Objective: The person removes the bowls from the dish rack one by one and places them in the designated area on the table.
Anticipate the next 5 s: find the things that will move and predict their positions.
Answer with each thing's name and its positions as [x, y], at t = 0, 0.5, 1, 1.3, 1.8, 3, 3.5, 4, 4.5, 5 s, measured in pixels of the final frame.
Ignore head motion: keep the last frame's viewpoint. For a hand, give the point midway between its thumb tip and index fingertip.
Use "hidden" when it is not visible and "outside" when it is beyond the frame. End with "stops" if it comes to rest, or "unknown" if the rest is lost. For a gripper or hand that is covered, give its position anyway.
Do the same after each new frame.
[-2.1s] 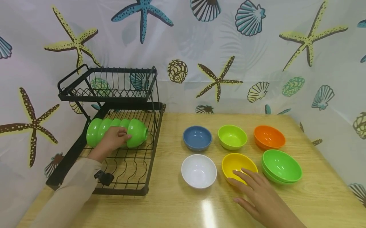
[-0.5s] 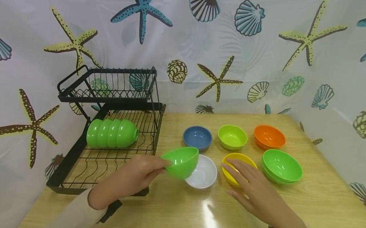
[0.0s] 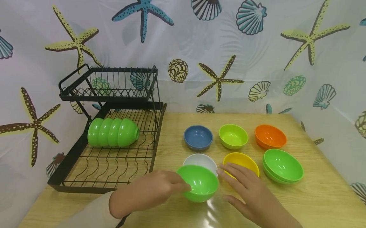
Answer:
green plastic bowl: [198, 183] [205, 185] [207, 187] [210, 183] [261, 156] [284, 163] stops
left hand: [184, 184] [192, 189] [194, 191] [196, 188] [174, 159] [159, 152] [158, 151] [146, 133] [134, 123] [131, 122]
right hand: [220, 180] [219, 197] [222, 200] [225, 194] [269, 173] [287, 175] [274, 165] [253, 173] [243, 177] [239, 179]

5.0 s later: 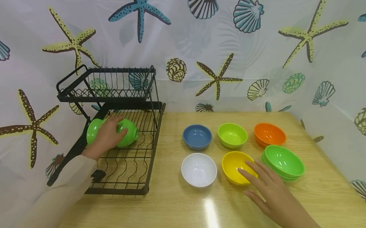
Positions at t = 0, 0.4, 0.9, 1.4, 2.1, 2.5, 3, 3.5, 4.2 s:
green plastic bowl: [128, 133] [128, 133] [128, 132] [130, 132] [135, 131] [137, 132] [149, 139] [176, 161] [198, 177]
left hand: [129, 123] [127, 122] [127, 126] [128, 127] [135, 126] [135, 129] [146, 138] [168, 163] [186, 182]
right hand: [238, 178] [237, 179] [235, 180] [235, 181] [232, 182] [233, 179] [232, 177] [227, 173] [215, 185]

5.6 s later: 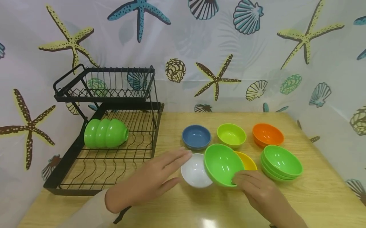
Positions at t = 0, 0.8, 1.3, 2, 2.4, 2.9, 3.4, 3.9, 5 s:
green plastic bowl: [224, 165] [287, 154] [284, 158] stops
green plastic bowl: [117, 133] [117, 133] [117, 133] [117, 133] [117, 133] [117, 133] [120, 133] [120, 133] [129, 132]
left hand: [187, 165] [165, 152] [164, 153] [158, 144] [147, 130] [127, 123] [118, 123] [118, 128] [126, 129]
right hand: [235, 182] [284, 165] [284, 170] [270, 168] [254, 170] [244, 172] [239, 173] [238, 175] [235, 176]

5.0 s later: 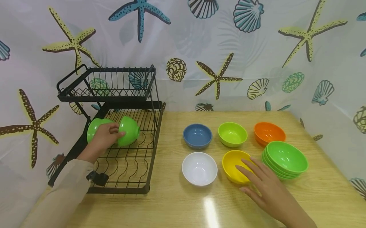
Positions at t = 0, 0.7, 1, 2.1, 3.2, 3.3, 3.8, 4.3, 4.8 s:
green plastic bowl: [129, 131] [133, 133] [136, 136] [172, 164] [199, 185] [200, 184] [202, 185] [213, 175] [263, 150]
left hand: [128, 128] [132, 131] [134, 134] [164, 168] [187, 191] [188, 192] [191, 195] [195, 189] [177, 169]
right hand: [235, 175] [234, 174] [234, 175] [233, 174] [212, 193] [213, 194] [216, 199] [227, 189] [268, 166]

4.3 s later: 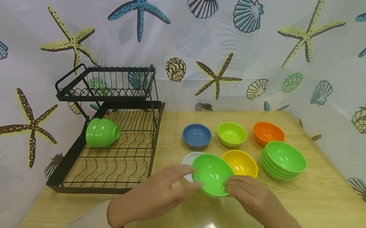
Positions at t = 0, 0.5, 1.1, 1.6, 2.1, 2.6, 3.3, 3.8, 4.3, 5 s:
green plastic bowl: [213, 175] [263, 150] [288, 156] stops
green plastic bowl: [107, 133] [107, 133] [107, 133] [107, 133] [107, 133] [107, 133] [107, 133] [112, 132] [110, 131] [116, 131]
left hand: [194, 189] [176, 169] [168, 164] [169, 164] [169, 163] [162, 152] [132, 124] [116, 123] [109, 126] [114, 128]
right hand: [226, 189] [267, 166] [288, 165] [285, 167] [283, 164] [246, 169] [225, 181] stops

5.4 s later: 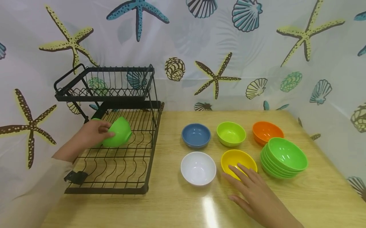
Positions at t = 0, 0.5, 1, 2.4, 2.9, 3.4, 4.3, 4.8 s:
green plastic bowl: [119, 132] [133, 140] [155, 161] [200, 185] [204, 184] [249, 156] [289, 152] [289, 152]
left hand: [119, 129] [132, 140] [153, 165] [189, 193] [187, 181] [172, 161] [165, 159] [165, 160]
right hand: [225, 182] [222, 181] [218, 180] [217, 197] [221, 195] [262, 173] [292, 161] [290, 163]

